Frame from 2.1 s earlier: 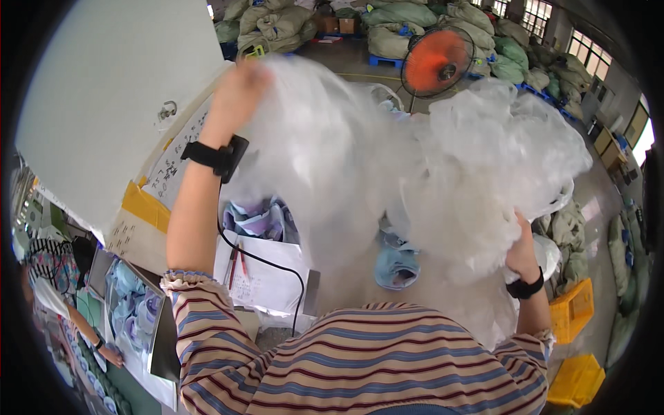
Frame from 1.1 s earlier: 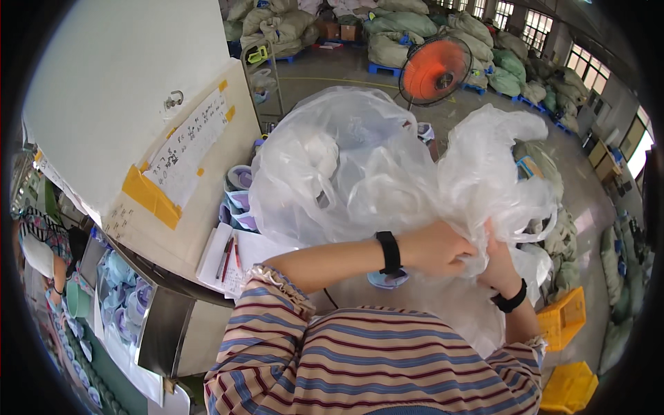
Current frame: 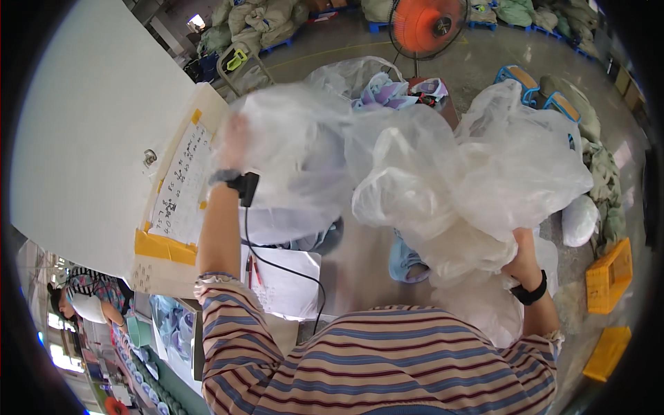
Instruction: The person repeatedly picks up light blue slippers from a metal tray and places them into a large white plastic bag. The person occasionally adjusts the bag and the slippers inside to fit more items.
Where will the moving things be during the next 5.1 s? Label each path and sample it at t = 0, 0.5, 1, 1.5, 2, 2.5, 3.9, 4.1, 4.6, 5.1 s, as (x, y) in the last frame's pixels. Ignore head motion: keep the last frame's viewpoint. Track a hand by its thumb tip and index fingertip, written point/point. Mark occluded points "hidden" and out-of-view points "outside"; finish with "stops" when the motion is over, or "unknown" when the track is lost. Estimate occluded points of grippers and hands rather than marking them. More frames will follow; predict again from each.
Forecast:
bunch of crumpled translucent plastic bags: (477, 192) (476, 182) (489, 133) (298, 171) (294, 309) (331, 369) (485, 187) (476, 158) (476, 126) (288, 191)
large translucent white plastic bag: (290, 161) (280, 162) (288, 194) (288, 194) (288, 194) (288, 194) (288, 194) (293, 170) (294, 161) (271, 175)
left hand: (260, 144)/(254, 129) (266, 232)/(262, 218) (292, 281)/(280, 243) (323, 295)/(289, 271) (289, 374)/(277, 358) (346, 402)/(339, 393) (304, 231)/(297, 218) (331, 210)/(331, 188) (264, 105)/(268, 80) (258, 145)/(263, 116)
right hand: (486, 250)/(491, 237) (506, 246)/(512, 224) (530, 131)/(538, 105) (375, 166)/(366, 143) (339, 262)/(324, 250) (363, 290)/(351, 280) (465, 225)/(466, 215) (454, 198)/(455, 188) (421, 170)/(423, 161) (307, 191)/(308, 180)

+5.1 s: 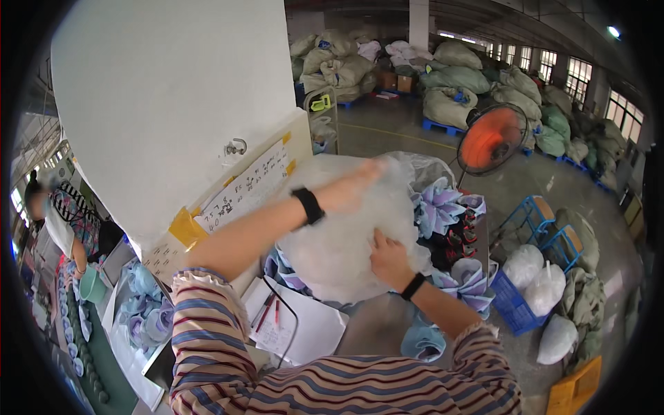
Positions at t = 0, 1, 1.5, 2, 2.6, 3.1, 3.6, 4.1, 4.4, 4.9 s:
bunch of crumpled translucent plastic bags: (353, 244) (368, 227) hidden hidden hidden hidden hidden hidden hidden hidden
large translucent white plastic bag: (351, 223) (394, 204) (395, 196) (369, 186) hidden hidden hidden hidden hidden (366, 208)
left hand: (374, 194)/(387, 171) (332, 251)/(310, 236) (394, 328)/(394, 309) outside outside outside unknown
right hand: (371, 251)/(374, 242) (390, 225)/(393, 221) (348, 217)/(354, 210) (374, 184)/(381, 181) outside outside outside outside outside unknown

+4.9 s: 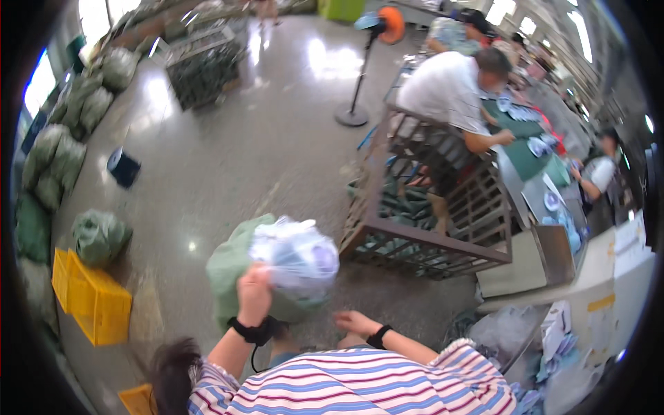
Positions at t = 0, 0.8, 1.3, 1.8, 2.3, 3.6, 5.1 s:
clear plastic bag of blue and purple slippers: (295, 257) (503, 209) (543, 178) (523, 194) (534, 196) (542, 181) (544, 184)
left hand: (267, 274)/(271, 279) (530, 152)/(521, 164) (566, 125)/(565, 130) (517, 197)/(514, 200) (532, 196)/(535, 178) (529, 176)/(526, 165) (542, 170)/(542, 168)
right hand: (338, 324)/(337, 310) (490, 317)/(488, 311) (525, 286)/(523, 279) (585, 248)/(586, 241) (588, 200)/(589, 191) (561, 183)/(559, 183) (559, 192)/(560, 189)

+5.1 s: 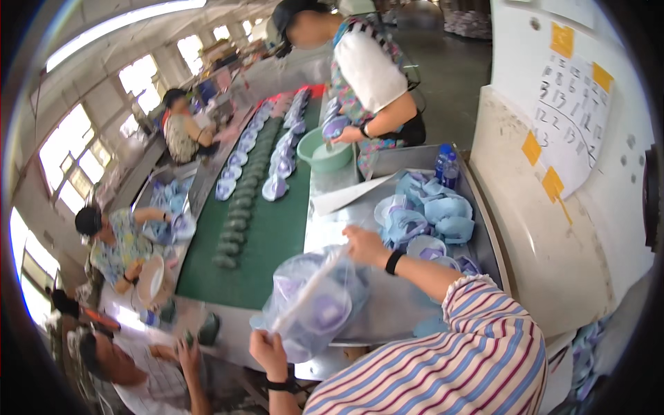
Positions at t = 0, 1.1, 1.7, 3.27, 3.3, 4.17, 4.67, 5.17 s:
clear plastic bag of blue and purple slippers: (313, 301) (311, 314) (318, 320) (336, 311) (335, 310) (336, 316) (333, 320) (337, 312)
light blue slipper with purple lining: hidden hidden hidden hidden hidden (365, 349) (365, 337) (363, 331)
left hand: (274, 335)/(269, 339) (358, 342)/(352, 327) (294, 395)/(288, 385) (273, 320)/(264, 313) (268, 321)/(260, 315) (349, 379)/(347, 374) (359, 355)/(344, 345) (341, 341)/(339, 337)
right hand: (352, 247)/(347, 240) (339, 299)/(336, 302) (397, 273)/(379, 264) (371, 253)/(365, 235) (368, 252)/(363, 236) (427, 317)/(409, 308) (453, 246)/(433, 220) unknown

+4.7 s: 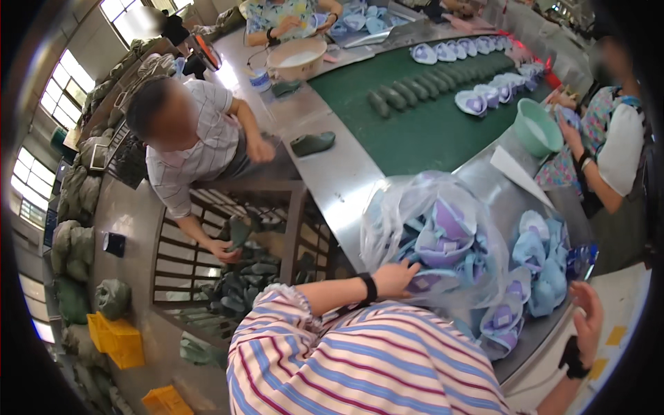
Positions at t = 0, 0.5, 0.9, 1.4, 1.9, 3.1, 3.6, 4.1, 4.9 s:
light blue slipper with purple lining: (434, 282) (438, 277) (427, 275) (404, 250) (415, 246) (418, 262) (380, 208) (397, 217) (408, 208)
stack of light blue and purple slippers: (446, 233) (446, 233) (446, 233) (446, 233) (446, 233) (446, 233) (446, 233) (445, 217) (507, 219)
left hand: (412, 288)/(413, 268) (417, 264)/(418, 258) (412, 264)/(417, 259) (401, 237)/(401, 231) (412, 244)/(402, 217) (396, 283)/(416, 264) (387, 232)/(388, 227) (387, 232)/(387, 224) (395, 210)/(396, 188)

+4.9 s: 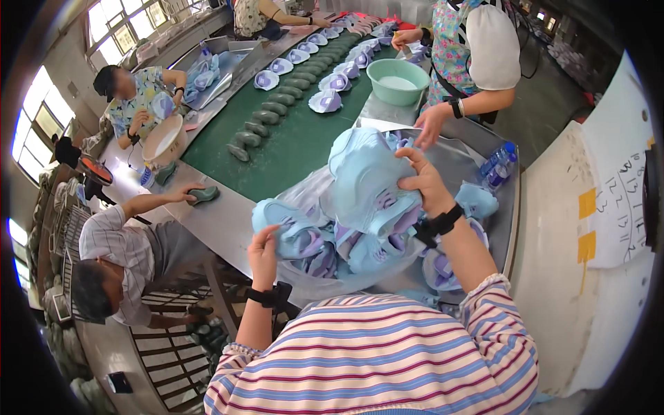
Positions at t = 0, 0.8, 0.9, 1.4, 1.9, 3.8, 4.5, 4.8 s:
light blue slipper with purple lining: (285, 228) (324, 206) (341, 220) (348, 217) (388, 214) hidden hidden hidden
stack of light blue and purple slippers: (371, 185) (401, 213) hidden hidden hidden hidden hidden hidden
light blue slipper with purple lining: hidden hidden hidden hidden hidden (441, 224) (439, 207) (439, 207)
left hand: (276, 236)/(269, 217) (311, 230)/(309, 214) (315, 228)/(312, 213) (321, 232)/(322, 218) (328, 250)/(327, 238) (330, 280)/(331, 262) stops
right hand: (397, 190)/(389, 161) (395, 193)/(382, 189) (376, 196)/(365, 193) (391, 212)/(376, 210) (418, 205)/(409, 201) (430, 260)/(426, 249) (415, 314)/(413, 290) (411, 314)/(400, 283)

